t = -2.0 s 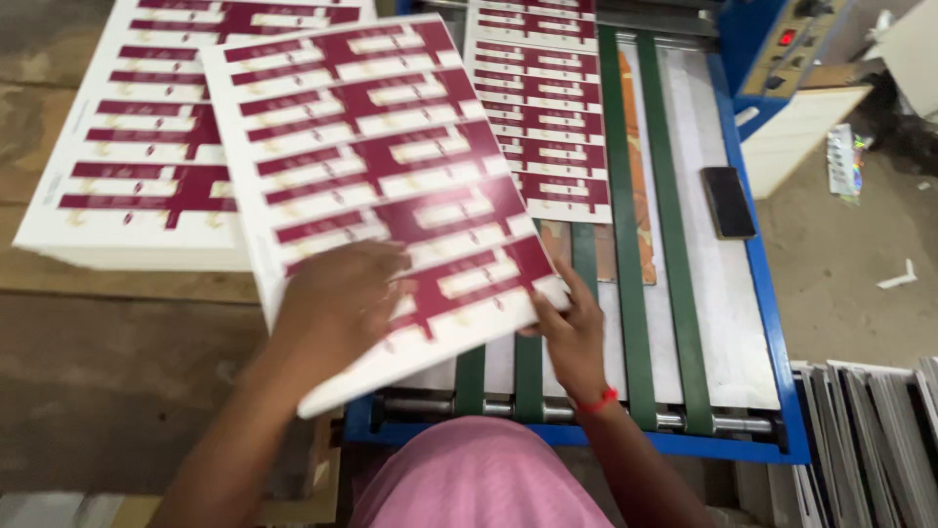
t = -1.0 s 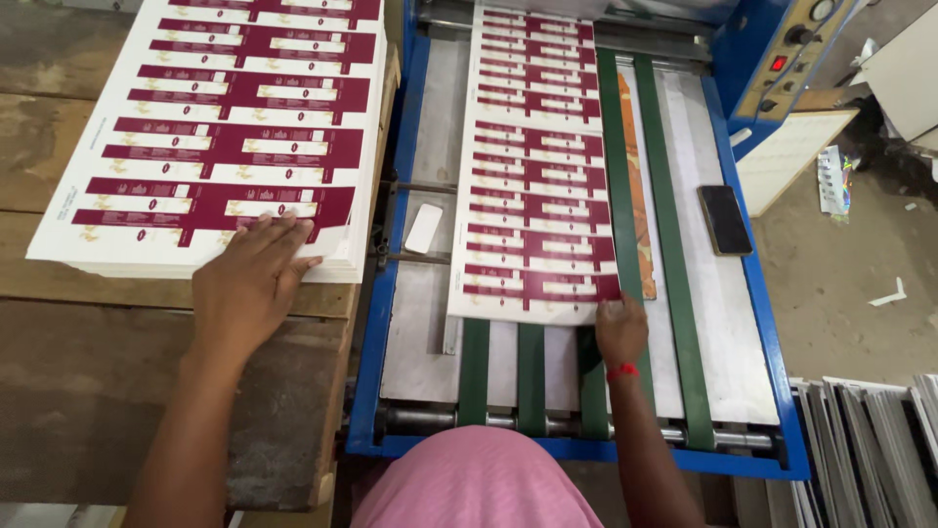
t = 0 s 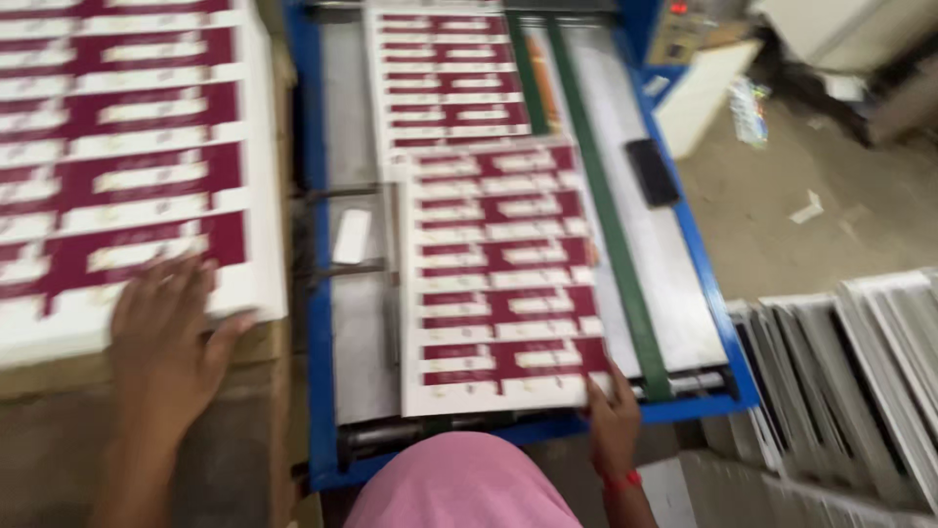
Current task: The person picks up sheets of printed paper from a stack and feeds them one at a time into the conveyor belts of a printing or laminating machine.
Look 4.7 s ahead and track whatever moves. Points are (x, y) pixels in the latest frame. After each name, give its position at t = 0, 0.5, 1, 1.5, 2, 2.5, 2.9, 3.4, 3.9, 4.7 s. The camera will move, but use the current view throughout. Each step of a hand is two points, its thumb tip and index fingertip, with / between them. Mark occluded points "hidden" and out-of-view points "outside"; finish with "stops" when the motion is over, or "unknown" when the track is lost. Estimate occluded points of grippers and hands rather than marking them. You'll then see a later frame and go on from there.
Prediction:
maroon and white printed sheet: (501, 267) (473, 232) (469, 178) (421, 66) (421, 66) (421, 66) (421, 66) hidden hidden hidden
maroon and white printed sheet: (88, 147) (88, 147) (86, 138) (356, 236) (484, 283) (475, 199) (440, 75) stops
maroon and white printed sheet: hidden hidden hidden (89, 146) (89, 146) (84, 160) (180, 223) (476, 265) (482, 230) (432, 4)
maroon and white printed sheet: hidden hidden hidden hidden hidden hidden outside outside (91, 161) (219, 228)
left hand: (240, 319)/(199, 272) (251, 294)/(224, 255) (190, 247)/(200, 245) (282, 311)/(267, 281) (254, 294)/(229, 255) (221, 273)/(216, 258) (369, 301)/(374, 296) (249, 305)/(201, 254) (220, 299)/(212, 262) (414, 332)/(397, 299)
right hand: (589, 381)/(603, 357) (560, 318)/(574, 295) (520, 283)/(526, 273) (529, 311)/(548, 277) (580, 377)/(591, 357) (553, 273)/(568, 256) (438, 317)/(439, 270) (588, 373)/(603, 349) (560, 321)/(579, 302) (429, 312)/(424, 268)

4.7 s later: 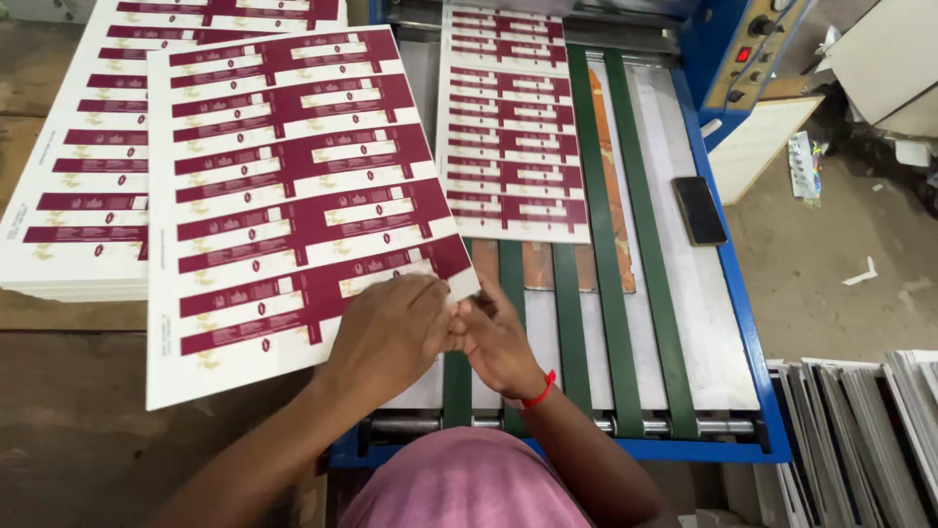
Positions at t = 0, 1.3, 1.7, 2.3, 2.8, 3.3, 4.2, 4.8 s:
maroon and white printed sheet: (300, 198) (533, 249) (513, 142) (516, 54) (516, 54) (516, 54) hidden hidden
maroon and white printed sheet: (125, 147) (125, 147) (125, 147) (222, 113) (528, 223) (519, 159) (511, 48) (511, 48)
maroon and white printed sheet: hidden hidden hidden hidden (211, 126) (203, 121) (479, 217) (520, 180)
left hand: (449, 323)/(437, 291) (312, 297)/(274, 231) (273, 283)/(260, 251) (297, 235)/(302, 234) (317, 287)/(284, 223) (269, 281)/(281, 240) (321, 287)/(295, 234) (268, 268)/(281, 241)
right hand: (463, 311)/(462, 271) (596, 353)/(621, 331) (577, 223)/(594, 204) (474, 267)/(470, 244) (591, 329)/(623, 310) (574, 238)/(593, 225) (578, 326)/(597, 302) (581, 262)/(603, 243)

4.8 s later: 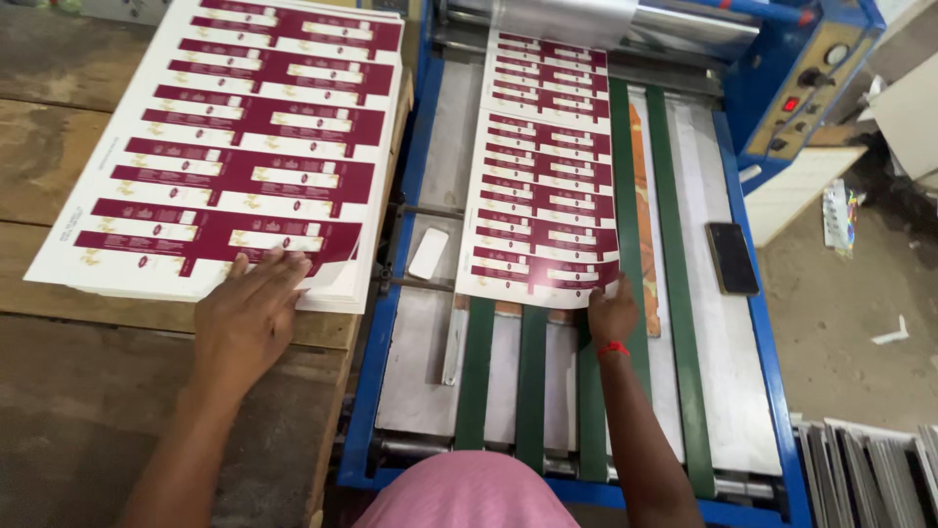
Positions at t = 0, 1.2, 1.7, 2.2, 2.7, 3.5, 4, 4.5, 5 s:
maroon and white printed sheet: (544, 205) (563, 93) (563, 93) (563, 93) hidden hidden hidden hidden hidden
maroon and white printed sheet: (246, 144) (544, 272) (547, 209) (562, 154) (562, 154) (562, 154) hidden hidden hidden
maroon and white printed sheet: hidden (247, 144) (248, 149) (395, 207) (551, 312) (568, 137) stops
maroon and white printed sheet: hidden hidden hidden (238, 160) (238, 160) (249, 168) (484, 257) (544, 282) (545, 222)
left hand: (290, 286)/(305, 259) (311, 294)/(306, 254) (271, 244)/(277, 232) (416, 324)/(417, 279) (338, 295)/(319, 253) (311, 249)/(311, 261) (352, 305)/(339, 270) (343, 294)/(319, 250) (298, 256)/(298, 240)
right hand: (599, 289)/(623, 272) (604, 376)/(625, 357) (598, 302)/(620, 290) (516, 313)/(525, 281) (610, 429)/(638, 410) (563, 317)/(571, 305) (594, 375)/(613, 342) (606, 399)/(629, 377) (606, 320)/(629, 311)

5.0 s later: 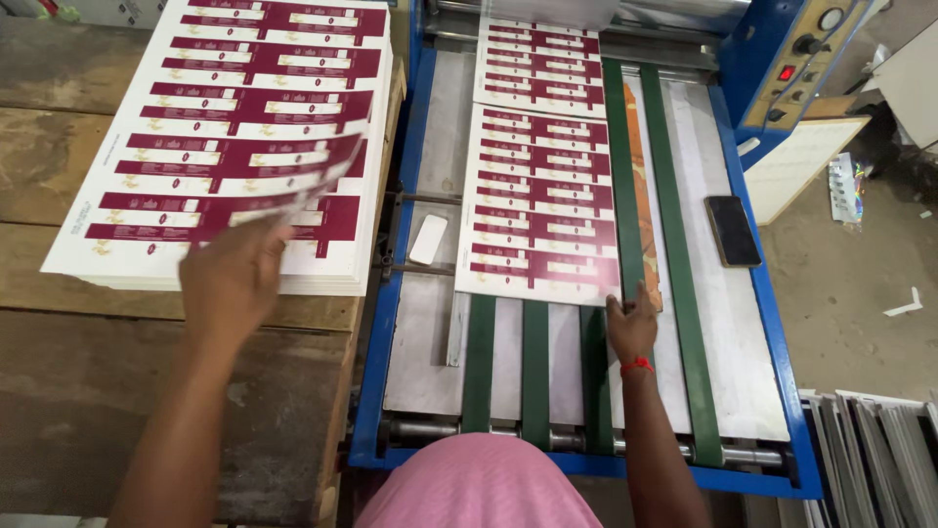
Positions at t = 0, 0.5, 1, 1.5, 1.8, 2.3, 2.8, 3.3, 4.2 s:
maroon and white printed sheet: (541, 199) (532, 74) (532, 74) (532, 74) (532, 74) (532, 74) hidden hidden hidden
maroon and white printed sheet: (237, 135) (392, 199) (557, 317) (542, 217) (542, 187) (537, 61) (537, 61) (537, 61) hidden
maroon and white printed sheet: hidden (229, 133) (229, 133) (229, 133) (227, 137) (259, 131) (526, 210) (540, 203) (550, 108)
maroon and white printed sheet: hidden hidden hidden hidden hidden hidden (253, 128) (265, 132) (412, 181)
left hand: (294, 236)/(293, 220) (458, 334)/(443, 287) (321, 286)/(288, 227) (316, 281)/(296, 235) (280, 249)/(283, 225) (281, 207)/(285, 201) (386, 295)/(373, 246) (333, 290)/(340, 244) (457, 309)/(447, 271)
right hand: (607, 299)/(630, 289) (531, 321)/(545, 281) (636, 437)/(652, 412) (608, 306)/(622, 287) (605, 283)/(632, 267) (471, 307)/(476, 265) (603, 334)/(625, 311) (603, 288)/(619, 269) (557, 294)/(574, 257)

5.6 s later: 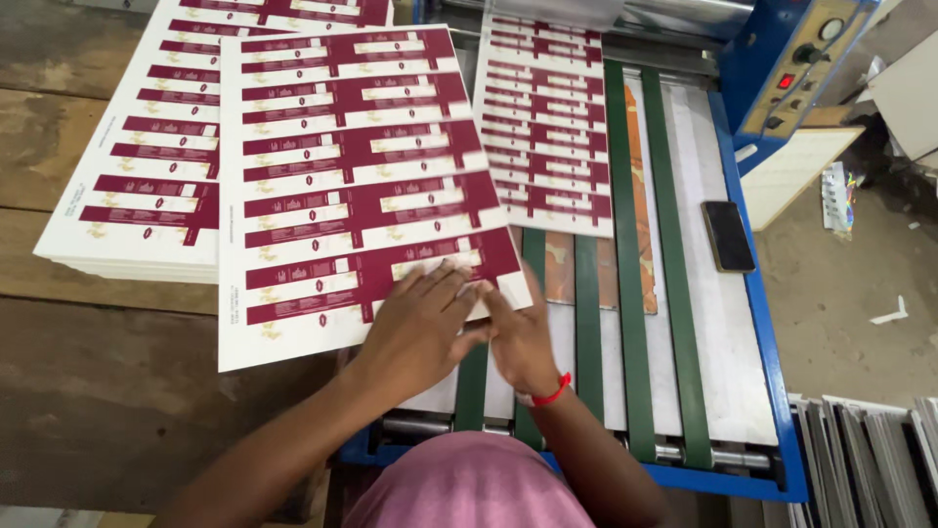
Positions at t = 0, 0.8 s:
maroon and white printed sheet: (359, 183) (535, 237)
left hand: (479, 329)/(465, 288) (304, 286)/(306, 243)
right hand: (496, 293)/(501, 253) (598, 325)/(619, 310)

